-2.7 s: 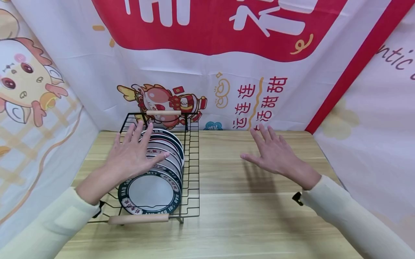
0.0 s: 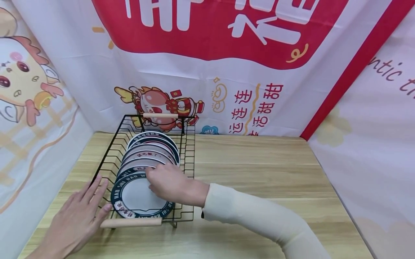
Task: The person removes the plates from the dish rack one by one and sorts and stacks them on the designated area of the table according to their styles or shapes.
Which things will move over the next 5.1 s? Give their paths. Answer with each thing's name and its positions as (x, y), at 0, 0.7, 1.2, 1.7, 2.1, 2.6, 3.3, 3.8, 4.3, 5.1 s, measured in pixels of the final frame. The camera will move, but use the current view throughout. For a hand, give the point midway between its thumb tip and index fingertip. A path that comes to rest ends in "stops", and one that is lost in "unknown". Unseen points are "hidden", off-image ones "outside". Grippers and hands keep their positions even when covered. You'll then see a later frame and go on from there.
white plate with teal lettered rim: (143, 195) (143, 194) (143, 188) (148, 166) (175, 122) (210, 105) (219, 130) (216, 147) (215, 149) (215, 151)
right hand: (147, 181) (153, 180) (159, 175) (165, 153) (196, 116) (227, 107) (234, 134) (229, 149) (229, 152) (229, 155)

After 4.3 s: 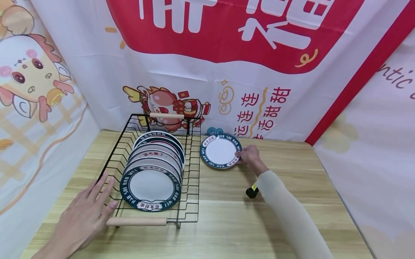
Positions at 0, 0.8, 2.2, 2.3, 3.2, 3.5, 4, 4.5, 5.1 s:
right hand: (234, 154) (234, 157) (213, 143) (207, 143) (162, 168) (155, 174) (151, 177) (152, 173) (154, 174)

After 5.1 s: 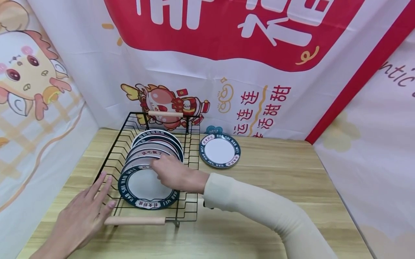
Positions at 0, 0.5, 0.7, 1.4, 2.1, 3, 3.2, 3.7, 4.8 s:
white plate with teal lettered rim: (149, 186) (149, 185) (149, 183) (153, 165) (189, 114) (230, 123) (231, 130) (233, 139) (227, 149)
right hand: (152, 173) (155, 174) (155, 174) (161, 155) (201, 109) (240, 121) (240, 129) (241, 138) (238, 152)

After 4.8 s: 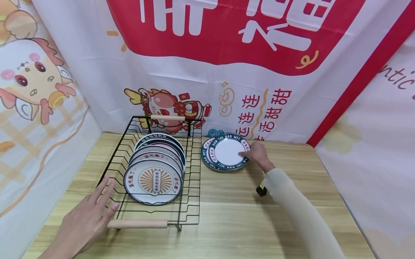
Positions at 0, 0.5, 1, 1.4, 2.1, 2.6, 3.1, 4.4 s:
right hand: (240, 155) (234, 157) (233, 155) (235, 150) (205, 138) (172, 150) (153, 164) (155, 168)

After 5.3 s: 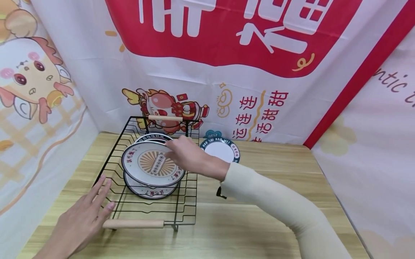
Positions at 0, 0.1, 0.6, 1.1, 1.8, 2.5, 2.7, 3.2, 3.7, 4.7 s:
white plate with orange sunburst: (154, 164) (156, 159) (179, 136) (211, 119) (256, 118) (272, 145) (270, 150) (267, 155) (267, 158) (267, 160)
right hand: (162, 156) (167, 152) (191, 130) (222, 116) (267, 116) (282, 144) (280, 149) (277, 155) (278, 162) (279, 167)

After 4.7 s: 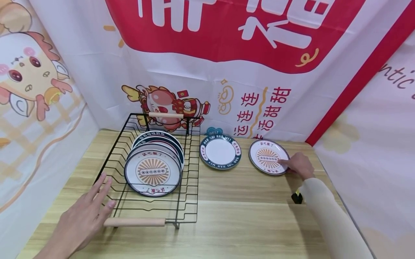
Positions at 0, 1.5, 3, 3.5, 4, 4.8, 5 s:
white plate with orange sunburst: (153, 172) (153, 172) (153, 172) (153, 172) (152, 172) (149, 166) (148, 164)
right hand: (281, 165) (229, 139) (158, 156) (154, 158) (154, 155) (157, 154) (158, 152)

